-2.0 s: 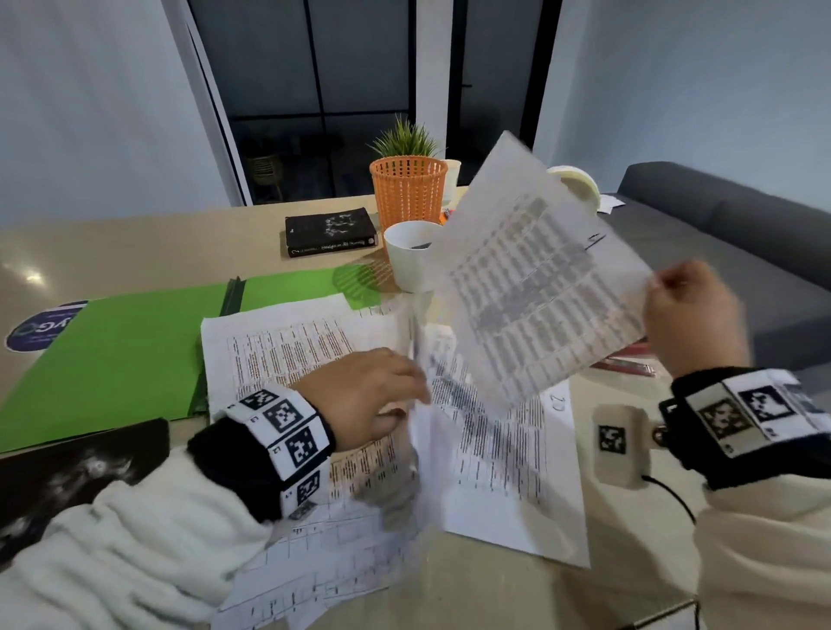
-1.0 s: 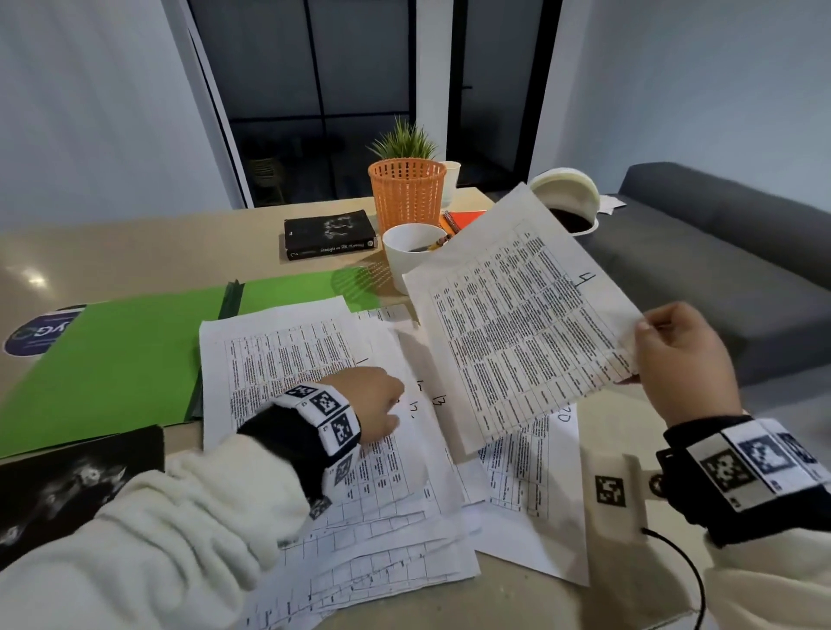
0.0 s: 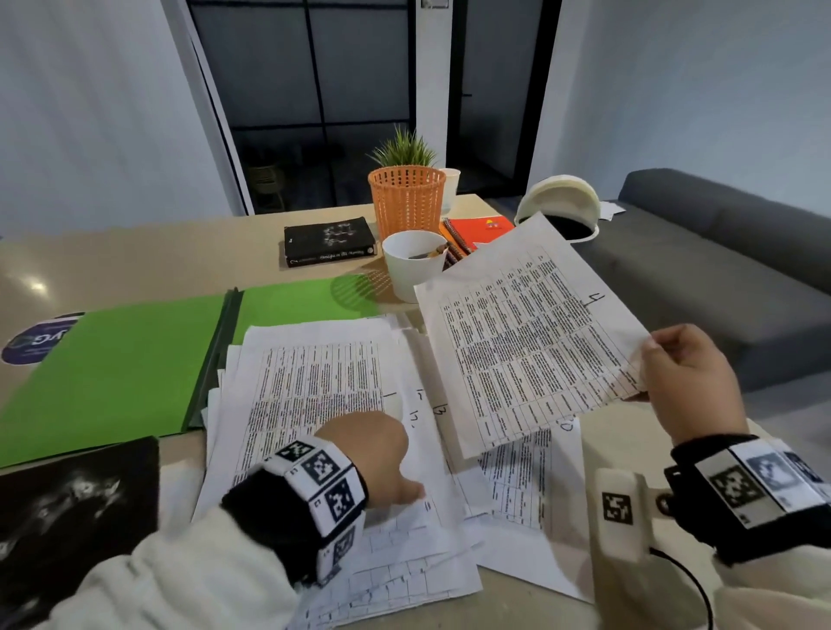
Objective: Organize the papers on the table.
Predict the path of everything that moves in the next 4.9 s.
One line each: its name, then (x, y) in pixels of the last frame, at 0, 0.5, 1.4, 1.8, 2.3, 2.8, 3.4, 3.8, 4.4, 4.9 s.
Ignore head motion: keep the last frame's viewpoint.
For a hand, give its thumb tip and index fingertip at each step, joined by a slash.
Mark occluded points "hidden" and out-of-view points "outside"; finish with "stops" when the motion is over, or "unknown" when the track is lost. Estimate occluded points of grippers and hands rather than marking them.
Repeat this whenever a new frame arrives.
stack of printed papers: (331, 435) (323, 451) (276, 464) (317, 450) (315, 442) (324, 445) (321, 444) (321, 445) (318, 461) (323, 446)
printed sheet marked 4: (530, 338) (489, 361) (358, 428) (375, 482) hidden hidden hidden hidden hidden hidden
left hand: (424, 483)/(381, 475) (275, 351)/(250, 368) (312, 343)/(280, 368) (392, 405)/(374, 408) (410, 493)/(410, 389) (361, 441)/(409, 416) (402, 538)/(392, 467) (377, 465)/(368, 474) (338, 399)/(320, 394) (423, 505)/(417, 460)
right hand: (650, 339)/(639, 343) (620, 357)/(608, 359) (451, 412)/(447, 406) (414, 424)/(415, 429) (403, 433)/(402, 440) (448, 447)/(445, 454) (428, 479)/(446, 488) (431, 481)/(450, 490) (437, 473)/(452, 485) (440, 469)/(448, 480)

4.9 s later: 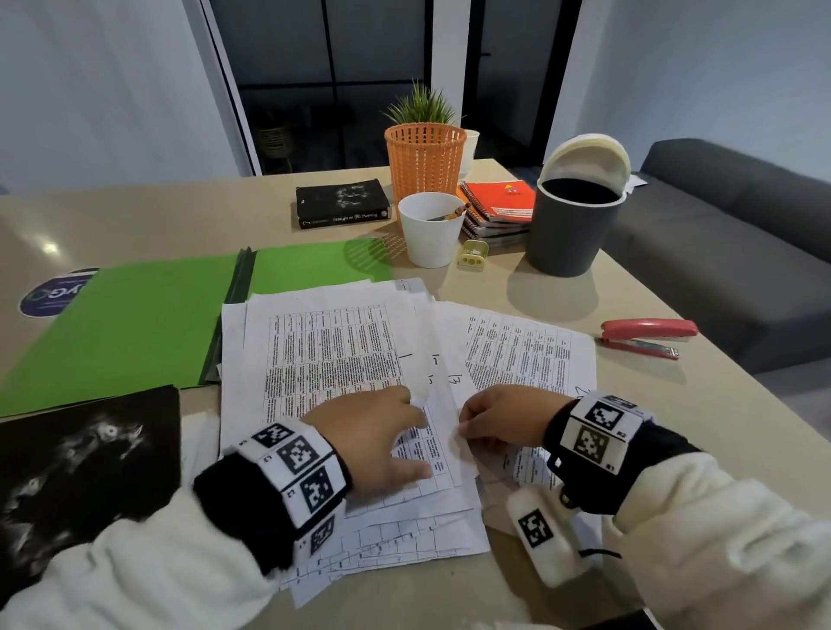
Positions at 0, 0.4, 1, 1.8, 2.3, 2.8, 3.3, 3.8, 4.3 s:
stack of printed papers: (340, 400) (340, 399) (338, 403) (339, 409) (331, 412) (327, 416) (325, 413) (345, 412) (349, 393)
printed sheet marked 18: hidden hidden hidden (381, 428) (381, 428) (380, 427) (383, 424) (508, 365) (613, 306)
left hand: (439, 460)/(433, 418) (449, 504)/(420, 447) (429, 455)/(407, 445) (350, 355)/(398, 290) (334, 350)/(370, 327) (332, 366)/(366, 360) (321, 362)/(354, 355) (376, 372)/(409, 359) (452, 457)/(492, 380)
right hand: (455, 428)/(464, 438) (467, 438)/(462, 441) (439, 431)/(463, 441) (453, 431)/(454, 413) (452, 426)/(441, 402) (425, 425)/(437, 427) (437, 418)/(456, 417) (605, 324)/(601, 331) (746, 319)/(736, 315)

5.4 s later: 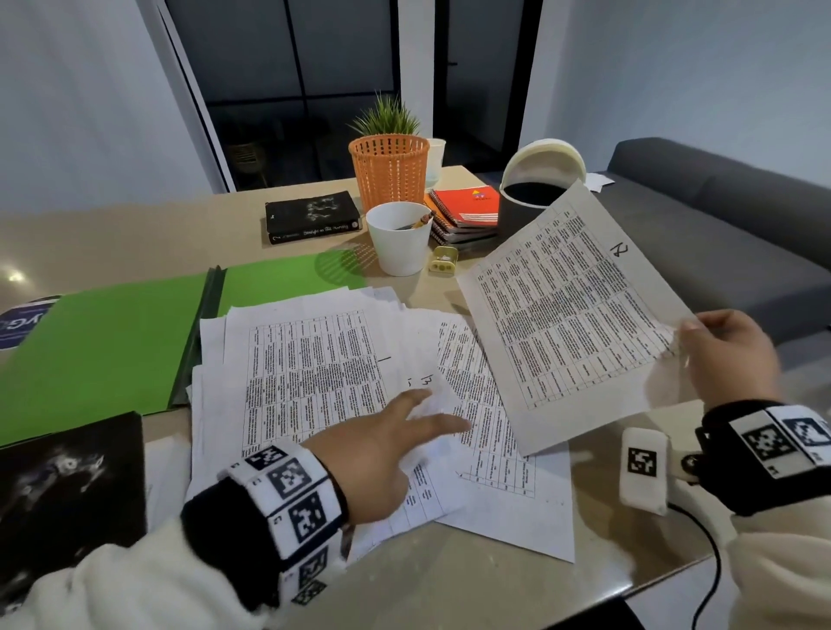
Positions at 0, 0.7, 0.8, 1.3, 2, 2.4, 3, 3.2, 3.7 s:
stack of printed papers: (314, 403) (309, 403) (310, 404) (311, 405) (309, 406) (310, 405) (308, 406) (307, 406) (292, 400)
printed sheet marked 18: (571, 320) (551, 336) (551, 336) (547, 337) (540, 344) (541, 343) (546, 345) (548, 345) (531, 383)
left hand: (399, 457)/(478, 418) (466, 507)/(418, 475) (463, 499)/(417, 473) (417, 466)/(451, 455) (445, 479)/(438, 440) (432, 474)/(439, 437) (431, 473)/(458, 459) (439, 471)/(443, 438) (354, 370)/(385, 376)
right hand: (689, 323)/(681, 322) (661, 331)/(653, 335) (662, 332)/(654, 337) (660, 336)/(648, 336) (653, 343)/(642, 344) (655, 344)/(644, 345) (658, 343)/(649, 344) (661, 343)/(652, 344) (639, 390)/(635, 391)

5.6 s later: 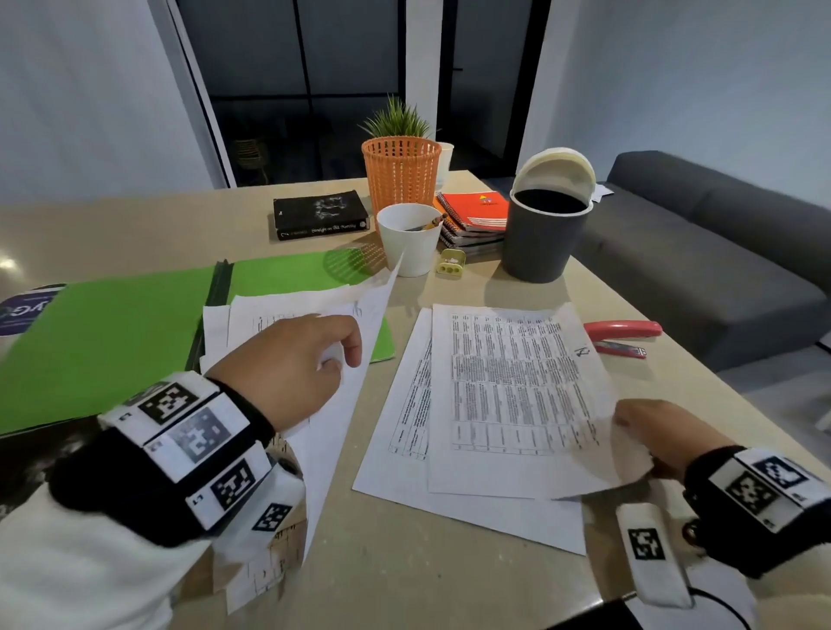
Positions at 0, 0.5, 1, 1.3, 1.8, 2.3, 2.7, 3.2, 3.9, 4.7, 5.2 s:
stack of printed papers: (299, 403) (302, 401) (307, 398) (302, 398) (291, 395) (289, 396) (303, 391) (307, 393) (314, 391) (315, 391) (306, 389)
printed sheet marked 20: (422, 442) (448, 487) (416, 474) (416, 469) (481, 455) (404, 533) (433, 520) stops
printed sheet marked 18: (519, 396) (478, 388) (453, 378) (453, 374) (527, 334) (415, 398) (420, 399) (431, 409) (445, 355) stops
printed sheet marked 16: hidden hidden hidden hidden hidden hidden hidden hidden hidden (400, 430) (374, 421)
left hand: (336, 345)/(355, 358) (336, 352)/(354, 364) (343, 358)/(360, 372) (338, 356)/(354, 368) (305, 330)/(320, 339) (315, 343)/(331, 355) (357, 376)/(390, 373) (405, 413)/(422, 370) (428, 445)/(454, 377) (344, 395)/(383, 373) (288, 353)/(328, 346)
right hand: (621, 421)/(611, 435) (544, 406)/(566, 404) (516, 398)/(535, 386) (509, 403)/(504, 401) (612, 364)/(593, 334) (498, 391)/(478, 371) (472, 393)/(478, 355) (459, 402)/(451, 391) (446, 429)/(438, 439) (464, 444)/(448, 405) (455, 430)/(442, 414)

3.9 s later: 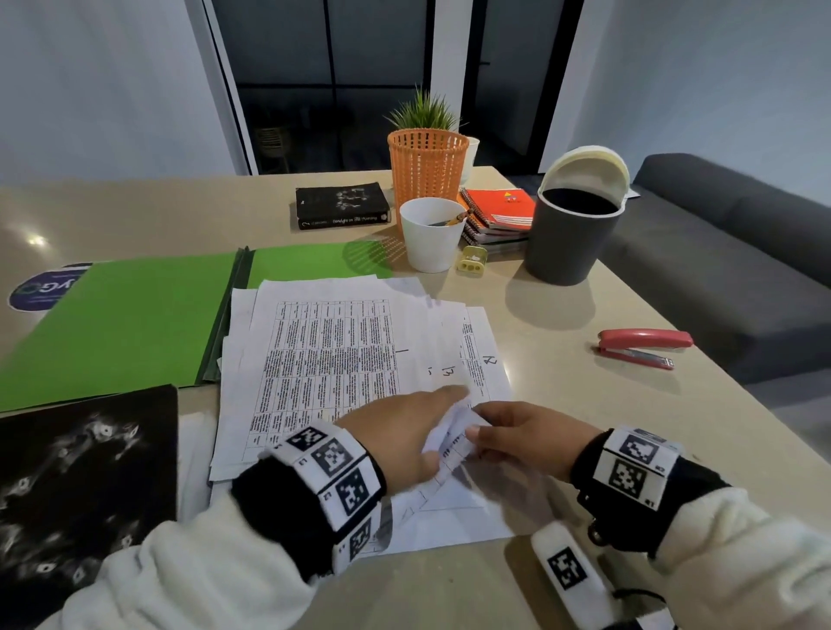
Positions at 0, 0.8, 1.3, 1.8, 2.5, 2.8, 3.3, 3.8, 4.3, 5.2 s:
stack of printed papers: (331, 383) (333, 383) (326, 381) (318, 377) (305, 336) (333, 366) (346, 364) (347, 366) (340, 370) (339, 367)
printed sheet marked 16: hidden (415, 427) (391, 417) (388, 408) (421, 381) (449, 342) (473, 371) (478, 382) (500, 385) (501, 386)
left hand: (444, 446)/(474, 378) (362, 389)/(402, 370) (309, 344)/(350, 339) (306, 329)/(357, 320) (284, 277)/(338, 255) (346, 301)/(396, 277) (423, 357)/(466, 335) (424, 363)/(466, 348) (480, 429)/(484, 413) (458, 410)/(454, 406)
right hand: (463, 430)/(454, 440) (479, 446)/(465, 405) (471, 431)/(458, 414) (457, 409)/(457, 417) (492, 405)/(511, 399) (533, 373)/(534, 369) (525, 425)/(516, 419) (513, 430)/(505, 430) (530, 456)/(486, 431) (495, 415)/(486, 421)

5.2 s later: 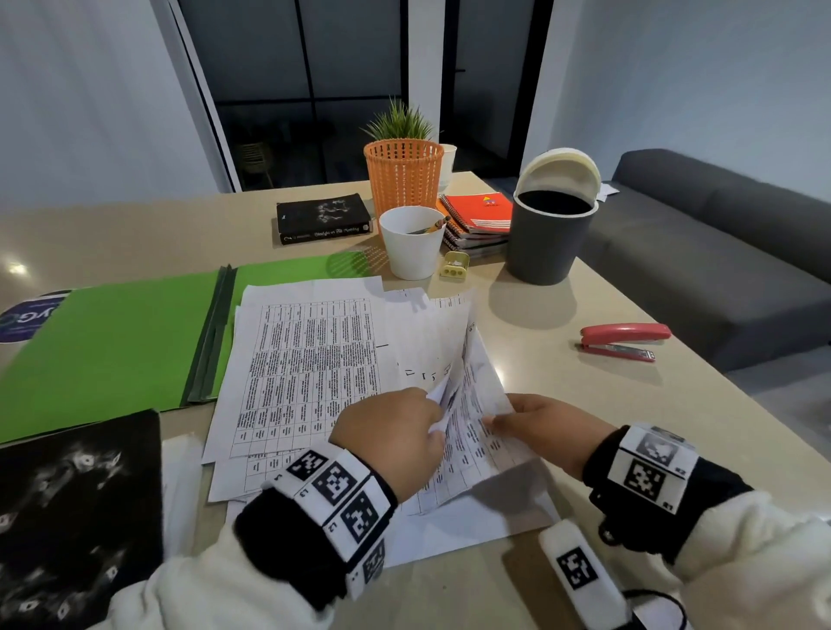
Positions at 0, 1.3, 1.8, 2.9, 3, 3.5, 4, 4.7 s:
stack of printed papers: (322, 381) (323, 384) (323, 384) (329, 389) stops
printed sheet marked 16: (483, 390) (478, 385) (480, 382) (482, 364) stops
printed sheet marked 14: hidden hidden hidden (559, 324) (583, 308) (628, 271) (599, 307) (599, 314)
left hand: (442, 416)/(439, 412) (463, 433)/(429, 448) (440, 417)/(430, 421) (454, 432)/(491, 361) (477, 453)/(484, 358) (437, 496)/(429, 437) (425, 449)/(450, 446) (434, 430)/(410, 450)
right hand: (481, 418)/(473, 425) (484, 379)/(478, 420) (493, 407)/(483, 423) (642, 314)/(611, 278) (677, 314)/(665, 261) (737, 314)/(720, 286) (697, 336)/(678, 319) (698, 348)/(692, 313)

